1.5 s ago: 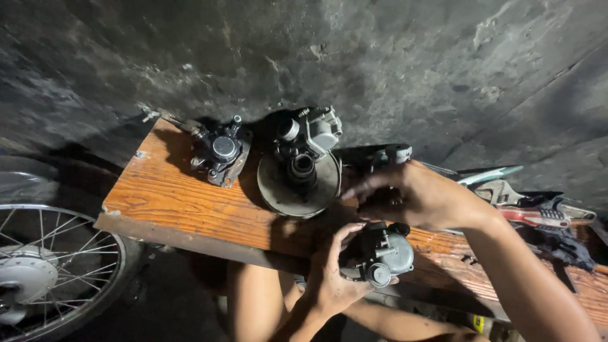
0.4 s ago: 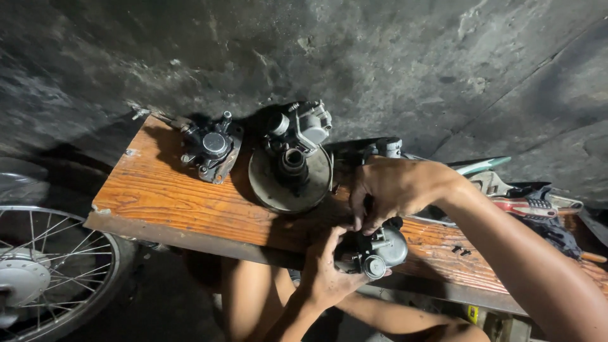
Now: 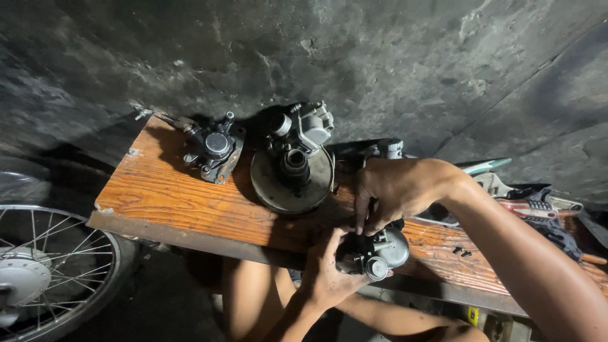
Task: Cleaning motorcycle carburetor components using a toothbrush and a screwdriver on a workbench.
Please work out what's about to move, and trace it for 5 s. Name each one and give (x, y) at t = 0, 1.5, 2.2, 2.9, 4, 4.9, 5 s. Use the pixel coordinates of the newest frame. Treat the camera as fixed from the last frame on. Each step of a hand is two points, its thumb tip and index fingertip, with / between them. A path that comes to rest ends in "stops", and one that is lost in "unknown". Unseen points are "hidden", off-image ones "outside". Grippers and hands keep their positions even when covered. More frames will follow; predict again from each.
left hand: (385, 275)/(356, 236) (383, 273)/(359, 229) (385, 273)/(356, 227) (388, 273)/(359, 225) (380, 273)/(366, 226) (387, 271)/(371, 227) (385, 271)/(371, 226)
right hand: (368, 237)/(356, 235) (327, 203)/(334, 201) (327, 192)/(342, 184) (423, 265)/(407, 260) (406, 265)/(404, 258) (437, 261)/(449, 257) (488, 218)/(496, 222)

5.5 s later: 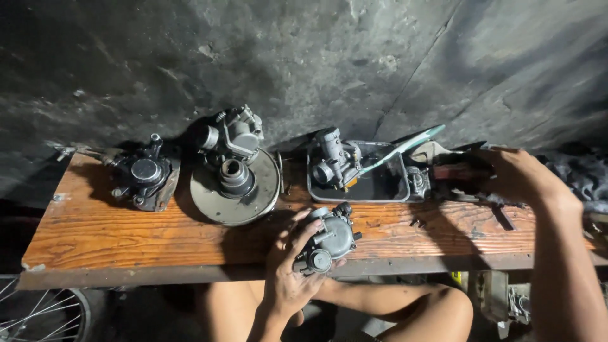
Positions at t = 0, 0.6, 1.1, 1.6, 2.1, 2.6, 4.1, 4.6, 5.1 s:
grey carburetor with domed float bowl: (328, 238) (321, 242) (321, 246) (320, 249) (325, 245) (328, 244) (330, 236) (338, 245) (340, 242)
screwdriver with stars-and-stripes handle: (456, 172) (458, 165) (328, 197) (328, 200) (317, 215) (342, 218) (365, 183) (357, 192) (367, 187)
left hand: (329, 262)/(316, 226) (335, 268)/(301, 217) (331, 265)/(303, 221) (333, 266)/(305, 221) (339, 264)/(308, 217) (346, 263)/(318, 220) (345, 259)/(305, 231) (352, 257)/(324, 213) (352, 259)/(325, 212)
right hand: (477, 184)/(468, 159) (520, 149)/(506, 120) (343, 214)/(353, 152) (345, 216)/(354, 153) (339, 236)/(323, 151) (370, 194)/(344, 159) (394, 172)/(412, 135) (376, 196)/(388, 147) (396, 184)/(400, 144)

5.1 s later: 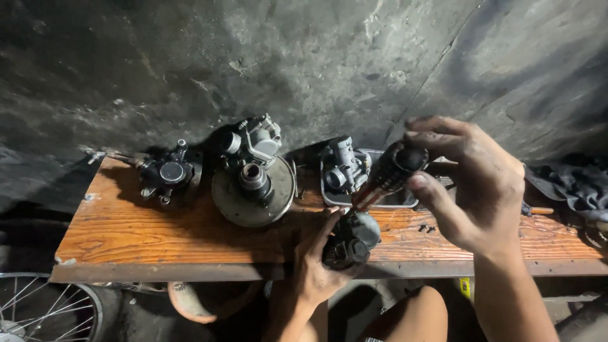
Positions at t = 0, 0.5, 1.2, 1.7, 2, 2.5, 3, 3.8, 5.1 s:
right hand: (410, 177)/(413, 143) (408, 176)/(426, 144) (409, 175)/(412, 144) (396, 191)/(418, 142) (400, 189)/(422, 142) (416, 187)/(431, 145) (416, 177)/(428, 153) (409, 181)/(409, 142) (406, 193)/(426, 160)

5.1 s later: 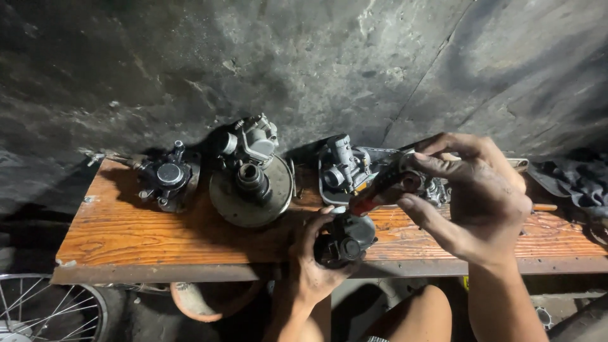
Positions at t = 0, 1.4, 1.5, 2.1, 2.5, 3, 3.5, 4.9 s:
screwdriver with stars-and-stripes handle: (382, 187) (380, 186) (380, 185) (377, 182) (379, 183) (393, 184) (416, 190) (411, 192)
right hand: (402, 194)/(422, 160) (389, 199)/(415, 156) (395, 198)/(415, 153) (404, 185)/(419, 156) (398, 188)/(421, 155) (424, 194)/(442, 149) (451, 201)/(476, 165) (448, 199)/(453, 160)

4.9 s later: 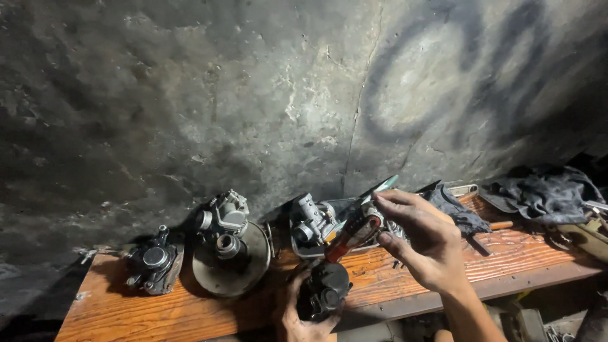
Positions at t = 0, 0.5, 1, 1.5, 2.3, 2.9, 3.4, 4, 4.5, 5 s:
screwdriver with stars-and-stripes handle: (351, 236) (349, 238) (406, 248) (405, 252) (401, 252) (407, 252) stops
left hand: (344, 299)/(312, 271) (345, 298)/(313, 269) (339, 312)/(305, 276) (334, 308)/(301, 275) (340, 308)/(308, 275) (343, 314)/(313, 276) (345, 311)/(315, 276) stops
right hand: (380, 236)/(377, 203) (361, 251)/(367, 209) (436, 253)/(459, 217) (430, 260)/(453, 221) (429, 259)/(445, 216) (439, 248)/(456, 217) (443, 252)/(460, 226) (451, 253)/(454, 223) (446, 255)/(455, 230) (444, 262)/(462, 234)

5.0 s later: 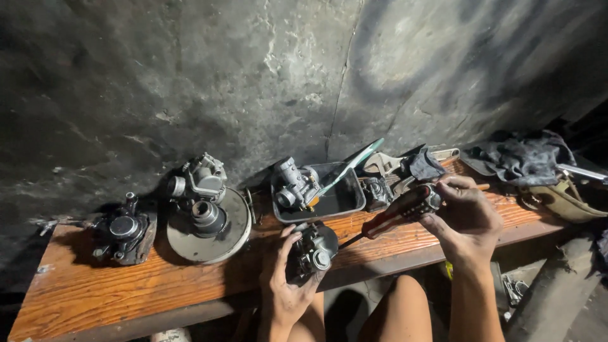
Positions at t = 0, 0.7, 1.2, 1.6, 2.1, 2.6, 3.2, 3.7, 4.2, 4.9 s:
right hand: (426, 219)/(446, 191) (429, 221)/(448, 195) (428, 221)/(445, 194) (430, 223)/(451, 201) (426, 223)/(447, 192) (431, 222)/(441, 186) (427, 226)/(441, 190) (427, 223)/(441, 189) (430, 209)/(434, 177) (432, 220)/(447, 193)

